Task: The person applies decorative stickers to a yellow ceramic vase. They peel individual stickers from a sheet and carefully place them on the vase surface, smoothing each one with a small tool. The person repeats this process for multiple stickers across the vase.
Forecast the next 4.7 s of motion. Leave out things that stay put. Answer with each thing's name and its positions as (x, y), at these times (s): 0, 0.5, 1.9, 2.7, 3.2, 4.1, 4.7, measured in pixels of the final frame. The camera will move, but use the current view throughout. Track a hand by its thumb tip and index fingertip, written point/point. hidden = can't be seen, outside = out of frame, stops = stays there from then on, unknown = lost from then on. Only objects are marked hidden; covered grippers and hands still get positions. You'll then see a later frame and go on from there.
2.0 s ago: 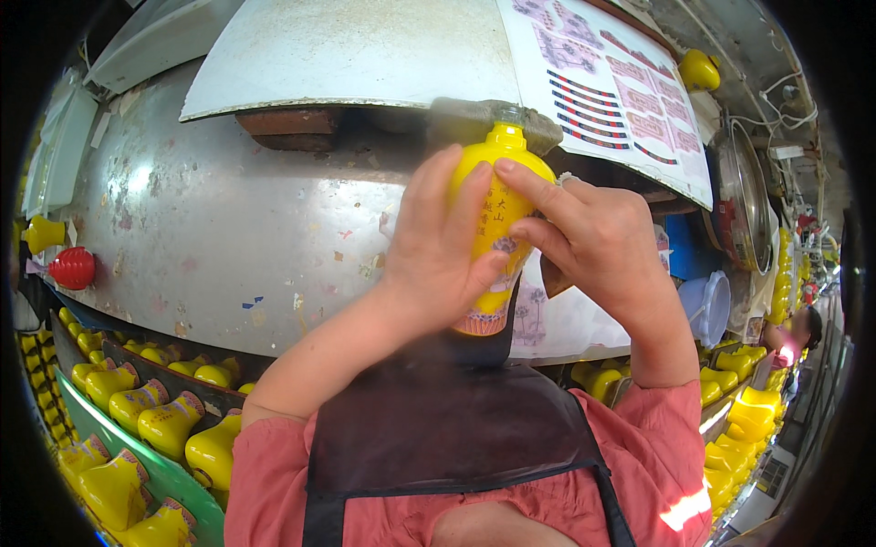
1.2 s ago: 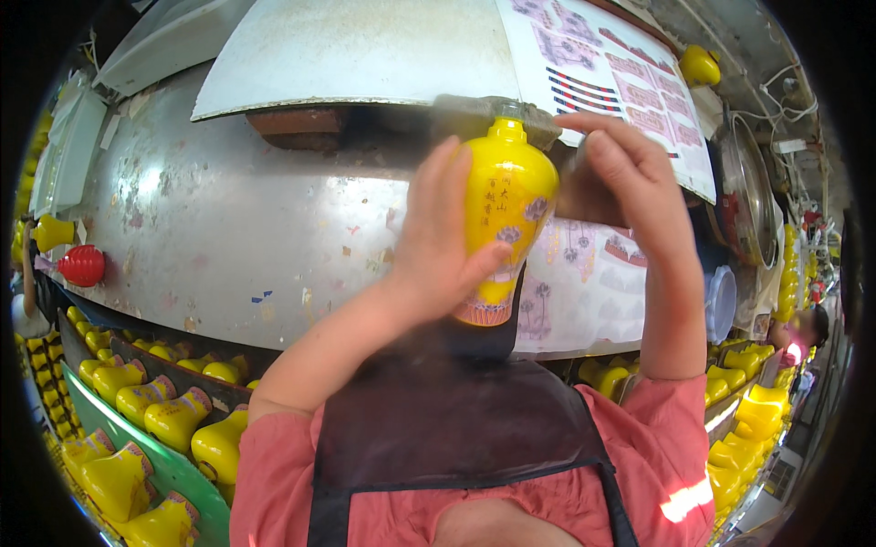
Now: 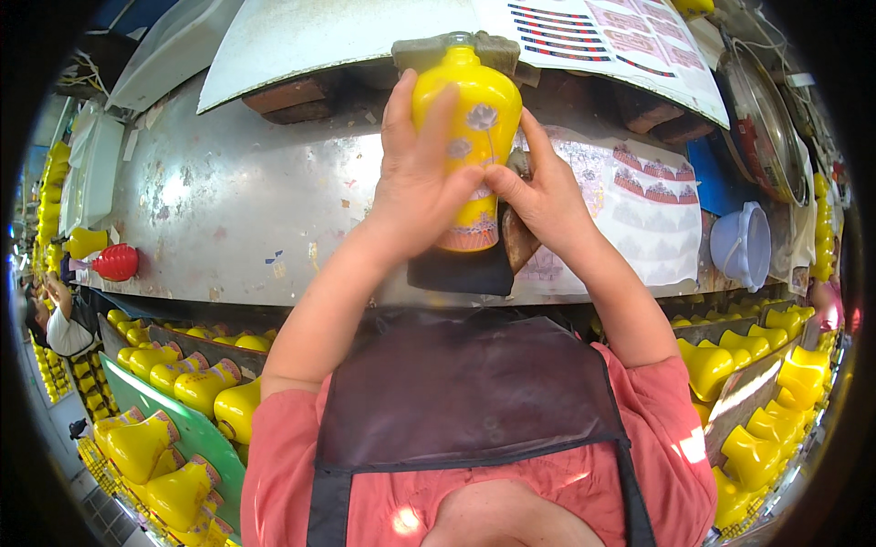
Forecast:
flat brown scraper: (517, 235) (517, 233) (528, 233) (533, 231) (537, 153) (486, 53) (448, 196)
left hand: (472, 166)/(449, 83) (473, 189)/(434, 79) (464, 151)/(396, 83) (487, 179)/(417, 90) (485, 178)/(404, 101) (462, 97)/(443, 64) (452, 62)/(459, 56)
right hand: (482, 168)/(512, 101) (486, 171)/(512, 97) (511, 175)/(520, 134) (510, 159)/(512, 117) (538, 142)/(529, 127) (499, 43)/(498, 21) (455, 238)/(448, 223)

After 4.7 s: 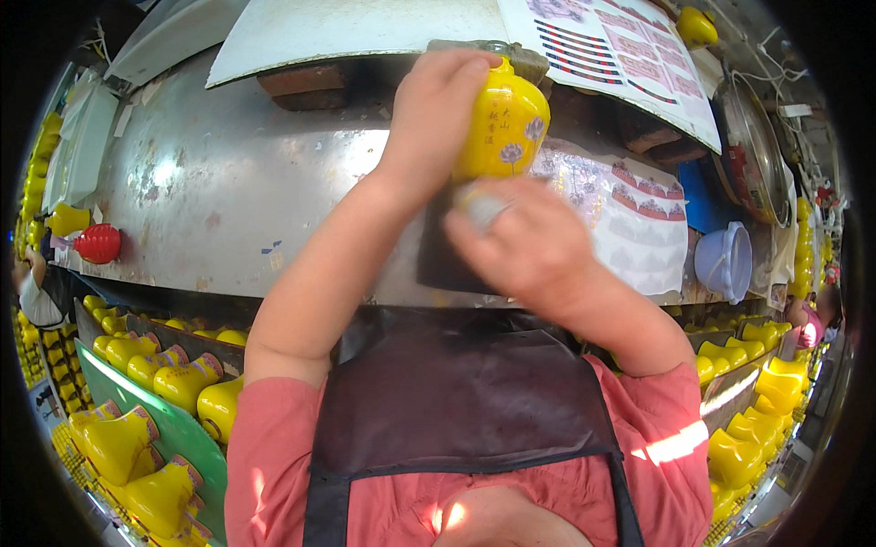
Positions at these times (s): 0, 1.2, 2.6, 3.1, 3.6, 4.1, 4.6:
flat brown scraper: (472, 196) hidden (513, 205) (532, 175) (537, 146) (512, 200) (537, 108)
left hand: (483, 67)/(486, 63) (462, 87)/(472, 74) (474, 133)/(450, 71) (494, 162)/(422, 90) (503, 185)/(417, 97) (431, 121)/(455, 93) (488, 142)/(435, 76)
right hand: (475, 237)/(471, 221) (515, 211)/(505, 195) (514, 246)/(503, 232) (543, 166)/(555, 143) (541, 147)/(559, 123) (509, 209)/(517, 196) (533, 114)/(550, 84)

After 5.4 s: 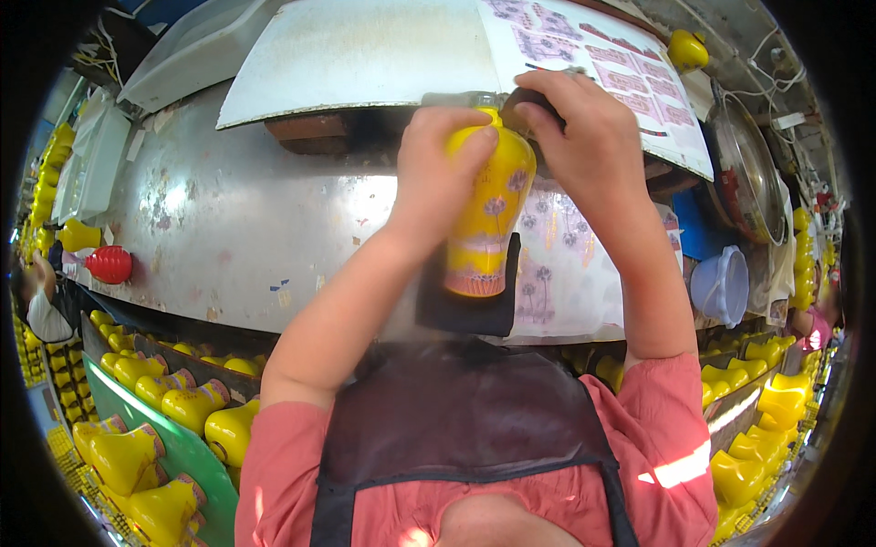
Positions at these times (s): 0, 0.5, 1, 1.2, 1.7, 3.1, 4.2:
yellow ceramic vase: (489, 201) (484, 190) (477, 199) (478, 196) (473, 192) (478, 189) (471, 182)
flat brown scraper: (524, 109) (522, 149) (518, 191) (541, 150) (528, 203) (492, 238) (510, 255)
left hand: (488, 137)/(478, 124) (470, 117)/(476, 114) (449, 128)/(468, 122) (439, 126)/(462, 121) (463, 174)/(431, 126) (481, 286)/(467, 190) (466, 270)/(446, 197)
right hand: (529, 111)/(530, 99) (460, 288)/(450, 278) (529, 181)/(539, 153) (545, 171)/(553, 155) (531, 199)/(543, 181) (499, 249)/(502, 251) (516, 262)/(521, 250)

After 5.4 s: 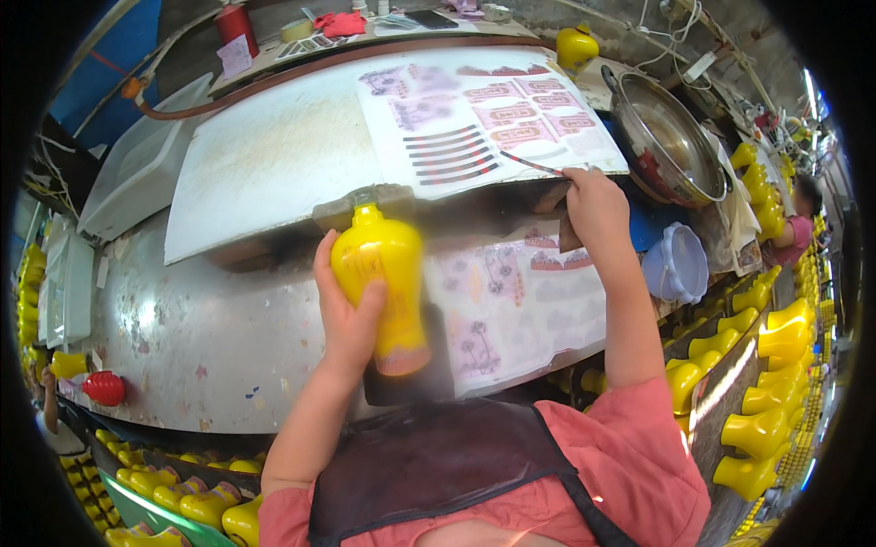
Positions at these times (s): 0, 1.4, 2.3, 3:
yellow ceramic vase: (386, 287) (376, 272) stops
flat brown scraper: (568, 232) (554, 208) (542, 225) (549, 262)
thin blue and red sticker strip: (532, 164) (526, 159) (515, 159) (503, 210)
left hand: (377, 280)/(333, 233) (416, 312)/(418, 272) (501, 238)/(508, 233) (500, 230)/(509, 231)
right hand: (577, 180)/(568, 171) (553, 173)/(552, 167) (530, 179)/(538, 164) (530, 219)/(532, 212)

